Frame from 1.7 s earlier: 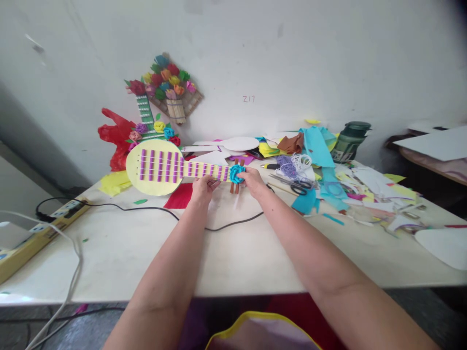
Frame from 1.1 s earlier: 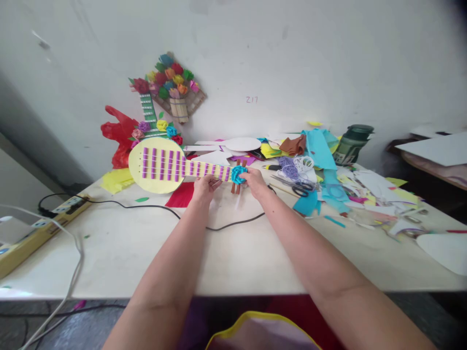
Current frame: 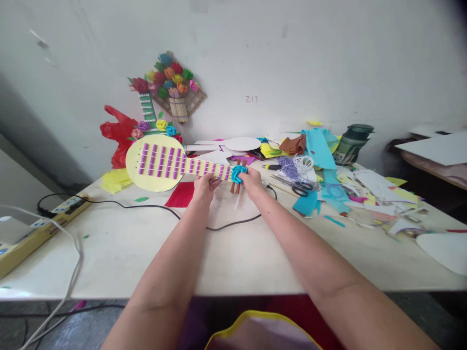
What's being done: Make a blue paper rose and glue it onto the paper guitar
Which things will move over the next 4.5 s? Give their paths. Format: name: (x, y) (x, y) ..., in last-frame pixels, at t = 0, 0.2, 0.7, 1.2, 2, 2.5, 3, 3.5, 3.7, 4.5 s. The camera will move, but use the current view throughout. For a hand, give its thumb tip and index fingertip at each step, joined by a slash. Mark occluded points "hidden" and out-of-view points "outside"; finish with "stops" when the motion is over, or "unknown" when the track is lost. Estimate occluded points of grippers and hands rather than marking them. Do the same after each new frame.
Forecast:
yellow paper guitar with blue rose: (171, 164) (170, 162) (159, 167) (158, 169) stops
left hand: (213, 176)/(209, 170) (209, 173)/(208, 168) (183, 165)/(200, 160) (181, 167)/(197, 161) (175, 173)/(197, 160) (176, 173)/(198, 158) (176, 174)/(197, 159) stops
right hand: (239, 175)/(237, 172) (238, 176)/(236, 172) (234, 178)/(233, 177) (233, 178)/(232, 177) (232, 179)/(232, 178) (234, 179)/(234, 178) (232, 180)/(232, 179) stops

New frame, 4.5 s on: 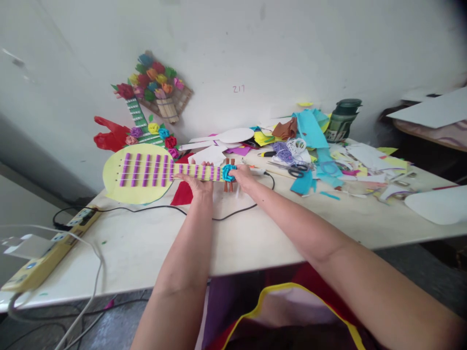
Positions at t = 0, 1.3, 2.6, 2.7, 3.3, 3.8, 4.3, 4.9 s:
yellow paper guitar with blue rose: (155, 172) (157, 174) (160, 179) (162, 180) (164, 181) (164, 176) (155, 178) (159, 181)
right hand: (229, 174)/(228, 173) (229, 173)/(227, 171) (243, 158)/(238, 163) unknown

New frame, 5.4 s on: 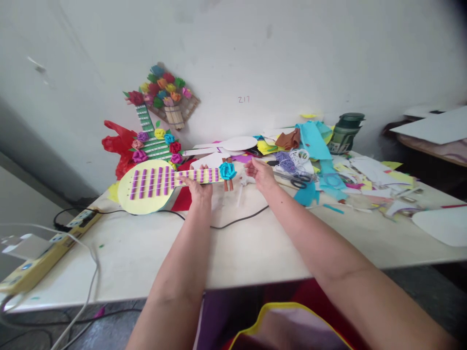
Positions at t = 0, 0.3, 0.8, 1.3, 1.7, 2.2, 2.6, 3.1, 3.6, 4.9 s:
yellow paper guitar with blue rose: (161, 182) (161, 180) (156, 173) (156, 172) (157, 175) (171, 183) (181, 181) (183, 180) (185, 179) (180, 176)
left hand: (176, 177)/(192, 165) (177, 176)/(193, 164) (178, 172)/(194, 160) (179, 171)/(194, 159) (178, 172)/(193, 160) (181, 175)/(195, 162) (190, 171)/(205, 162) unknown
right hand: (252, 157)/(250, 162) (259, 155)/(257, 156) (238, 168)/(235, 174) (239, 169)/(238, 173) (241, 171)/(238, 171) (223, 184)/(223, 180) (223, 180)/(227, 168) unknown

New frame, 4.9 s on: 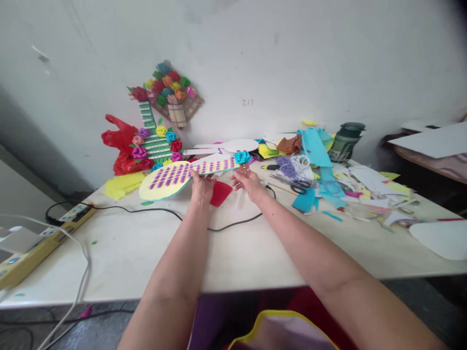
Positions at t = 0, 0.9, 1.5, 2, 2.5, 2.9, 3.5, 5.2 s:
yellow paper guitar with blue rose: (180, 175) (177, 175) (181, 176) (180, 176) (180, 177) (182, 177) (181, 178) (205, 170)
left hand: (189, 168)/(199, 162) (189, 167)/(199, 160) (192, 167)/(200, 161) (192, 167)/(199, 161) (194, 168)/(200, 161) (197, 167)/(201, 162) (194, 167)/(199, 160) (236, 179)/(237, 172)
right hand: (234, 172)/(235, 173) (237, 169)/(239, 173) (239, 169)/(239, 176) (238, 169)/(239, 176) (242, 164)/(243, 170) (245, 165)/(242, 172) (231, 184)/(231, 191) (242, 165)/(239, 168)

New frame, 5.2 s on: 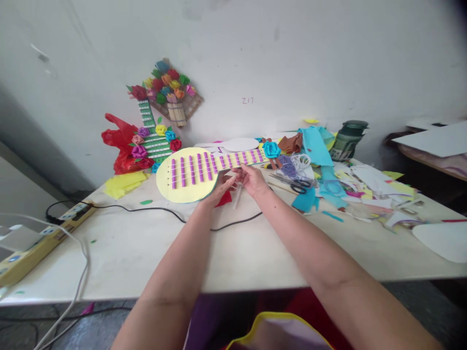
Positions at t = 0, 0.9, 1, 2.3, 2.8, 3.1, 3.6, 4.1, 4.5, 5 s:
yellow paper guitar with blue rose: (204, 169) (221, 182) (225, 181) (222, 178) (216, 170) (185, 157) (182, 161) (182, 157) (176, 155) (182, 156)
red paper piece: (225, 198) (225, 198) (225, 198) (225, 198) (225, 198) (225, 198) (225, 198) (179, 198) (206, 190) (198, 187)
right hand: (241, 164)/(238, 167) (257, 161)/(256, 163) (259, 160)/(259, 162) (269, 152)/(267, 157) (239, 164)/(241, 172) (232, 172)/(238, 182) (212, 186)/(216, 188) (189, 209)/(186, 211) (212, 195)/(217, 187) (191, 184)/(201, 190)

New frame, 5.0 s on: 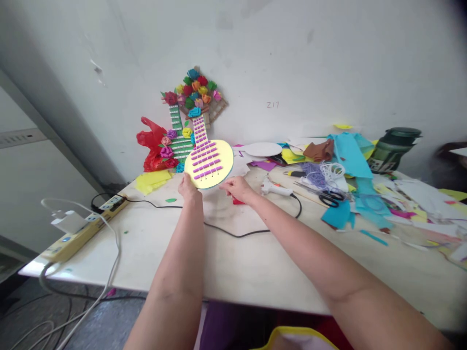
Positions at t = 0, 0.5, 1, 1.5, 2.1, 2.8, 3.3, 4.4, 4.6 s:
yellow paper guitar with blue rose: (207, 157) (205, 160) (198, 161) (202, 158) (194, 164) (197, 163) hidden (200, 163) (200, 163)
left hand: (187, 172)/(188, 171) (183, 173)/(184, 172) (178, 175)/(179, 174) (181, 173)/(183, 173) (174, 174)/(177, 174) (179, 173)/(180, 179) unknown
right hand: (216, 186)/(225, 192) (238, 161)/(236, 173) (245, 164)/(244, 172) (209, 187)/(210, 192) (235, 165)/(232, 172) (223, 180)/(221, 185) (223, 184)/(222, 188) (251, 179)/(251, 182) (255, 175)/(255, 182)

